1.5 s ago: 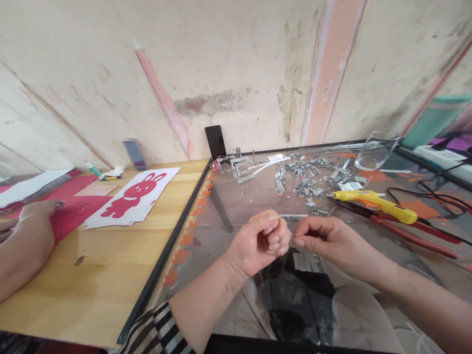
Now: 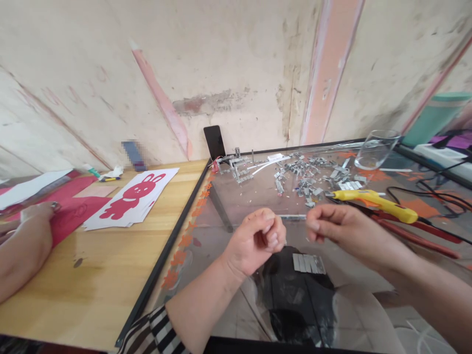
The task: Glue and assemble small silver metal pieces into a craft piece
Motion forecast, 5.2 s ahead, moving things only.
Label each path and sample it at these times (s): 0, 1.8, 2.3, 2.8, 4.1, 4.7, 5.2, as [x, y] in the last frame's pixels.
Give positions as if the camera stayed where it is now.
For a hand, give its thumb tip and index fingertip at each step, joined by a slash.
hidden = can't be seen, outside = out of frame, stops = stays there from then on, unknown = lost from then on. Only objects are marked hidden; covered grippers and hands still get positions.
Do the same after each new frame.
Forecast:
left hand: [276, 216]/[263, 232] [265, 203]/[258, 216] [266, 205]/[260, 215] [269, 216]/[273, 214] [270, 207]/[274, 209] [266, 203]/[266, 203] [263, 200]/[267, 204]
right hand: [307, 224]/[314, 233] [346, 213]/[342, 218] [342, 210]/[345, 215] [337, 200]/[331, 188] [329, 201]/[333, 198] stops

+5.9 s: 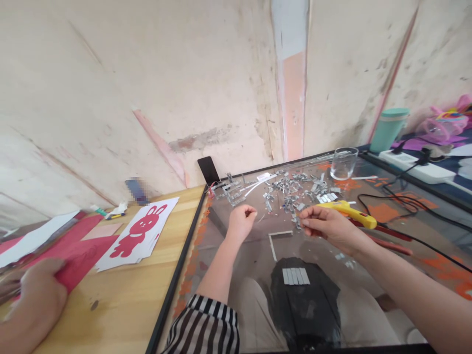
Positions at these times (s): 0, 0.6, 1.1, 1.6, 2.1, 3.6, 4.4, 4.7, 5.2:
short silver metal strip: hidden hidden [290, 225] [275, 214] [260, 218] hidden hidden hidden hidden
left hand: [256, 214]/[258, 215] [255, 220]/[257, 223] [290, 225]/[289, 229] [271, 216]/[273, 213] [257, 220]/[258, 222] [256, 220]/[257, 222] [252, 215]/[254, 217] [260, 224]/[263, 219] [255, 222]/[259, 224]
right hand: [300, 222]/[303, 221] [303, 216]/[307, 219] [295, 227]/[297, 228] [298, 223]/[301, 224] stops

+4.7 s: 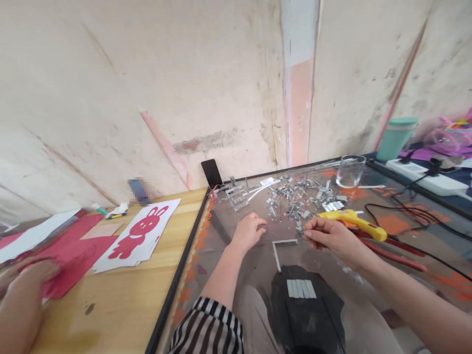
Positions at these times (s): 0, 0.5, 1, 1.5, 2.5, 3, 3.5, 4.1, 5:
short silver metal strip: hidden hidden [284, 223] [300, 237] [302, 242] [297, 244] [299, 246] stops
left hand: [263, 230]/[267, 225] [259, 229]/[262, 231] [285, 227]/[284, 223] [307, 239]/[297, 234] [306, 235]/[302, 240] [298, 231]/[298, 237] [302, 234]/[300, 235] [302, 235]/[300, 239] [303, 236]/[299, 239]
right hand: [304, 231]/[310, 233] [304, 232]/[311, 233] [304, 231]/[304, 230] [303, 236]/[304, 242] [305, 249]/[310, 257] [304, 256]/[303, 257] [300, 254]/[309, 264] [300, 255]/[308, 262] [306, 257]/[304, 261]

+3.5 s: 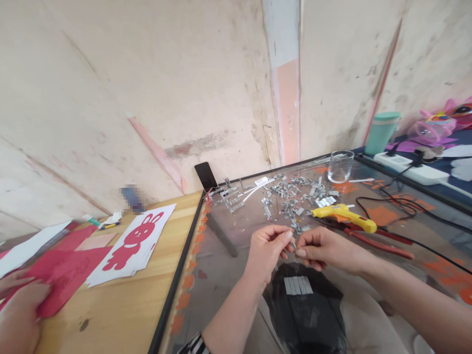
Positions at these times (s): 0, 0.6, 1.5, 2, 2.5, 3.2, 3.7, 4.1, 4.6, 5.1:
left hand: [295, 232]/[294, 233] [295, 233]/[293, 237] [296, 234]/[292, 237] [284, 227]/[285, 230] [288, 235]/[288, 239] stops
right hand: [294, 252]/[304, 261] [294, 253]/[302, 259] [299, 254]/[299, 258] [294, 240]/[301, 251] [335, 185]/[336, 184] [325, 187]/[324, 185] [331, 186]/[331, 183] [328, 193]/[329, 191] [328, 193]/[329, 191] [326, 187]/[326, 185]

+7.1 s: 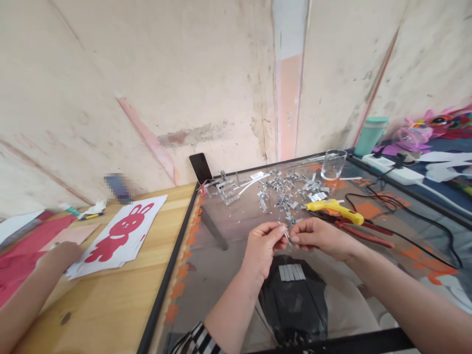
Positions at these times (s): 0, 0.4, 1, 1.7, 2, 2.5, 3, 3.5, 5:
short silver metal strip: [287, 237] [286, 235] [286, 235] [286, 239] [286, 237] [295, 249] [300, 253] [307, 259] [278, 239]
left hand: [287, 227]/[285, 227] [286, 226]/[285, 227] [286, 226]/[283, 226] [290, 233]/[286, 234] [290, 234]/[286, 235] [301, 245]/[296, 253] [304, 254]/[301, 255] [310, 262]/[304, 266] [281, 245]/[280, 243]
right hand: [290, 240]/[294, 244] [290, 240]/[294, 250] [288, 241]/[294, 249] [290, 253]/[294, 257] [290, 252]/[297, 253] [293, 238]/[296, 241] [300, 235]/[303, 242] [303, 249]/[307, 252] [346, 185]/[345, 187]

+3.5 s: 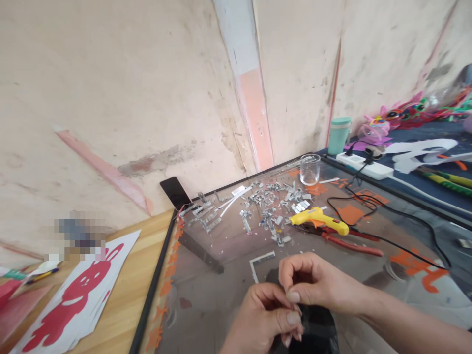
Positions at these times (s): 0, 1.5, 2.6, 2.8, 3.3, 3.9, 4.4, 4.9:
short silver metal strip: [295, 311] [256, 293] [247, 279] [246, 278] [247, 279] [255, 273] [273, 287] [278, 292]
left hand: [299, 316]/[294, 317] [259, 304]/[260, 296] [246, 289]/[251, 285] [246, 288]/[252, 286] [247, 287]/[251, 285] [258, 274]/[257, 272] [279, 295]/[279, 289] [285, 301]/[285, 294]
right hand: [287, 301]/[294, 299] [323, 206]/[323, 206] [276, 182]/[276, 177] unknown

